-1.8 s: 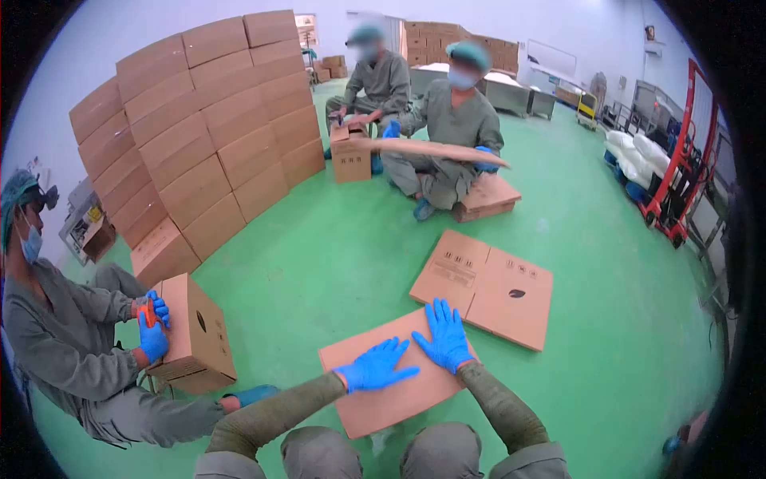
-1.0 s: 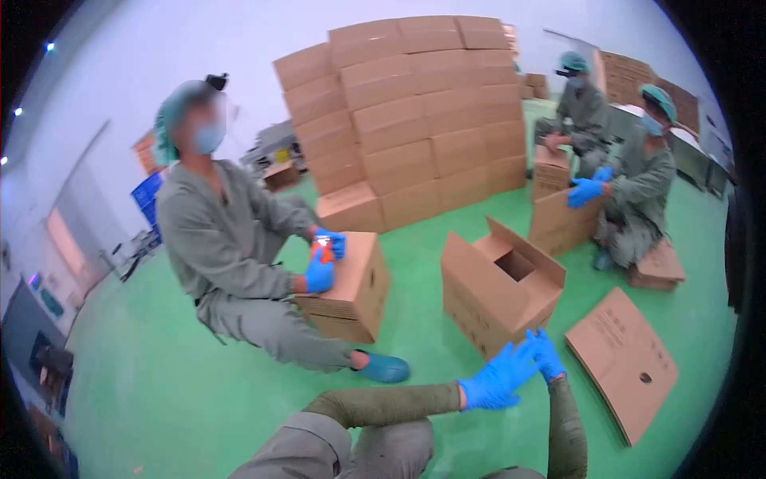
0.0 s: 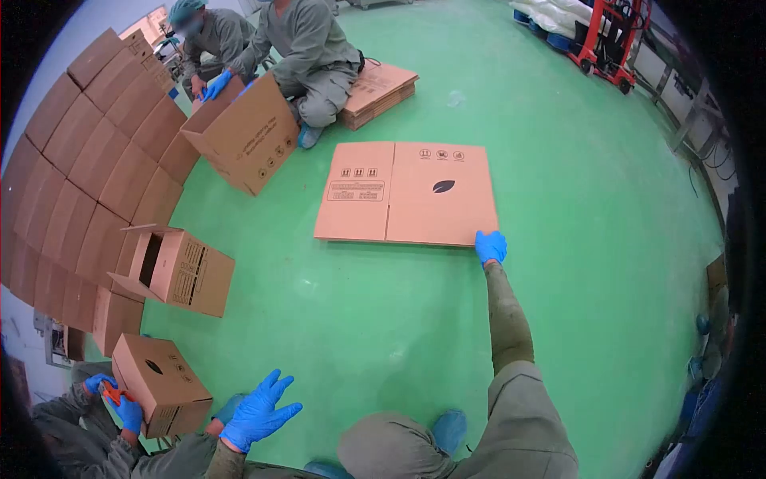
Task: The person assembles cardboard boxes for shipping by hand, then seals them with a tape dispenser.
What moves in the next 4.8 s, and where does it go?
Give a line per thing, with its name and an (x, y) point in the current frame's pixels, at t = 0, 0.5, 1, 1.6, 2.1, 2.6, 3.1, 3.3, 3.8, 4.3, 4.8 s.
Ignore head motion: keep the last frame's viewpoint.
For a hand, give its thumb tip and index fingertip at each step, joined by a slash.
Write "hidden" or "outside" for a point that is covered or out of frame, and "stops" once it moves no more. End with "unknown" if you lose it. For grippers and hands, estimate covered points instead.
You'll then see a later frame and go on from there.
brown cardboard box: (407, 194) (391, 201) (317, 296) (380, 370) (390, 391) (310, 364) (302, 364) (314, 351) (308, 359) (310, 367) (294, 372)
left hand: (299, 411)/(287, 379) (316, 406)/(309, 383) (281, 334)/(282, 329) (345, 432)/(334, 417) (351, 432)/(338, 419) (203, 382)/(213, 392) (274, 432)/(262, 426) (335, 388)/(319, 386) (291, 393)/(277, 368) (260, 365)/(231, 315) (294, 389)/(293, 354)
right hand: (478, 232)/(492, 239) (444, 256)/(439, 261) (356, 428)/(359, 426) (421, 292)/(442, 263) (501, 326)/(500, 287) (431, 342)/(429, 330) (354, 344)/(362, 329) (355, 372)/(366, 351) (358, 373)/(366, 354) (352, 368)/(370, 350) (355, 385)/(341, 333)

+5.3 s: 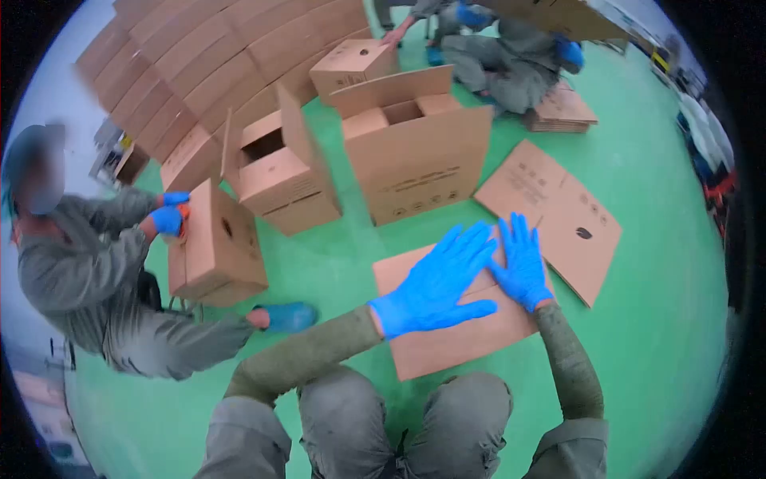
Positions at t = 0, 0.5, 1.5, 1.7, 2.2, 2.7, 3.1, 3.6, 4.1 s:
brown cardboard box: (461, 305) (459, 297) (462, 287) (461, 292) (369, 242) (337, 228) stops
brown cardboard box: (553, 218) (553, 218) (553, 218) (553, 218) (553, 218) (574, 235) (565, 232) (568, 253) (521, 298)
left hand: (490, 310)/(494, 247) (467, 333)/(475, 280) (469, 358)/(482, 287) (446, 396)/(481, 331) (400, 347)/(423, 314) (399, 344)/(408, 315) (405, 350)/(407, 325) (440, 345)/(430, 327) (482, 306)/(467, 311)
right hand: (490, 255)/(510, 218) (484, 260)/(504, 222) (498, 259)/(523, 228) (504, 263)/(533, 236) (443, 263)/(458, 241) (583, 296)/(588, 303) (585, 298)/(581, 303) (543, 317)/(534, 326) (474, 421)/(458, 412)

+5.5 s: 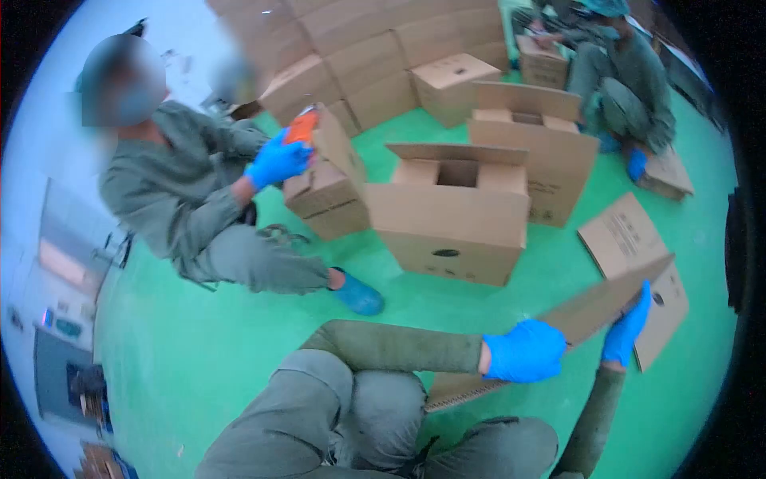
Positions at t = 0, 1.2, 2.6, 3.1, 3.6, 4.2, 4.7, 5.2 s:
brown cardboard box: (563, 329) (566, 357) (533, 317) (535, 314) (537, 313) (543, 317) stops
left hand: (549, 366)/(545, 353) (557, 384)/(533, 366) (475, 255)/(451, 260) (522, 357)/(505, 336) (527, 352)/(516, 335) (567, 279)/(559, 240) (529, 344)/(553, 304) (540, 307)/(554, 295)
right hand: (646, 291)/(643, 278) (651, 317)/(654, 303) (575, 353)/(575, 351) (564, 342)/(565, 340) (558, 346)/(563, 345) (557, 359)/(558, 352) (570, 356)/(580, 334) (571, 285)/(594, 256)

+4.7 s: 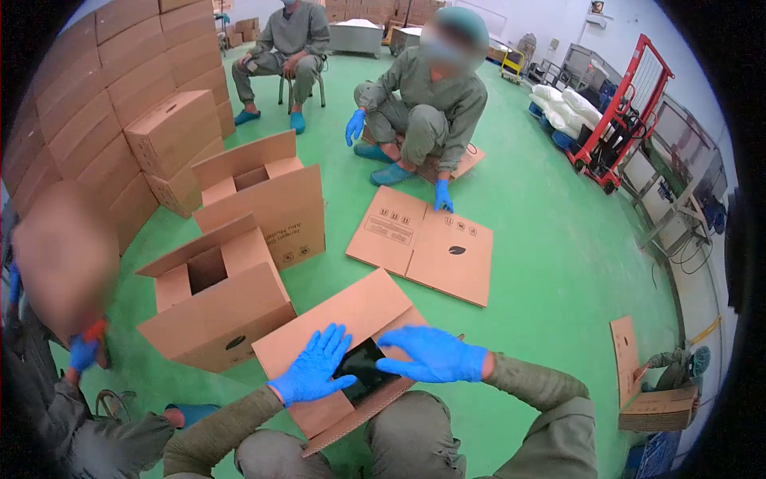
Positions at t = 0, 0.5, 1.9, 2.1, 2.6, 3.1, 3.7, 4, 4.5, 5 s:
brown cardboard box: (343, 357) (336, 351) (335, 349) (335, 350) (336, 346) (336, 346) (341, 343) (343, 341) (319, 323) (250, 336)
left hand: (354, 379)/(349, 337) (338, 350)/(344, 330) (384, 358)/(363, 285) (376, 374)/(365, 311) (353, 386)/(342, 337) (351, 387)/(337, 336) (350, 393)/(338, 341) (354, 416)/(350, 353) (309, 394)/(311, 348) (312, 401)/(285, 357)
right hand: (389, 373)/(386, 348) (354, 312)/(360, 274) (368, 305)/(388, 273) (369, 304)/(386, 273) (369, 303)/(387, 273) (366, 300)/(386, 271) (367, 302)/(388, 272) (366, 300)/(385, 274) (365, 294)/(379, 276) (302, 319)/(311, 305)

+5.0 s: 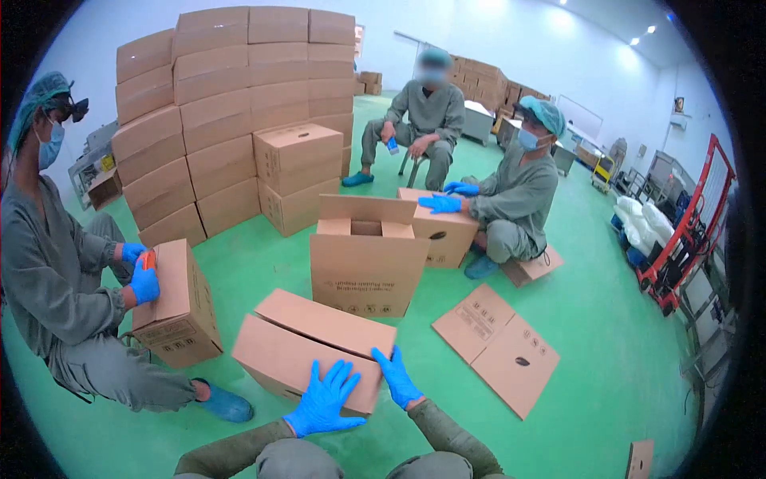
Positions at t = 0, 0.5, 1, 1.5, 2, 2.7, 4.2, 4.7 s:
brown cardboard box: (314, 353) (291, 348) (274, 310) stops
left hand: (362, 417)/(356, 374) (354, 401)/(346, 359) (313, 354)/(321, 323) (421, 329)/(408, 330) (373, 352)/(363, 350) (462, 362)/(455, 356) outside outside/(546, 468)
right hand: (380, 351)/(387, 345) (399, 397)/(393, 397) (449, 413)/(442, 414) (423, 333)/(433, 327) (436, 367)/(445, 364) (410, 366)/(414, 355) (420, 364)/(424, 361) (420, 362)/(426, 360)

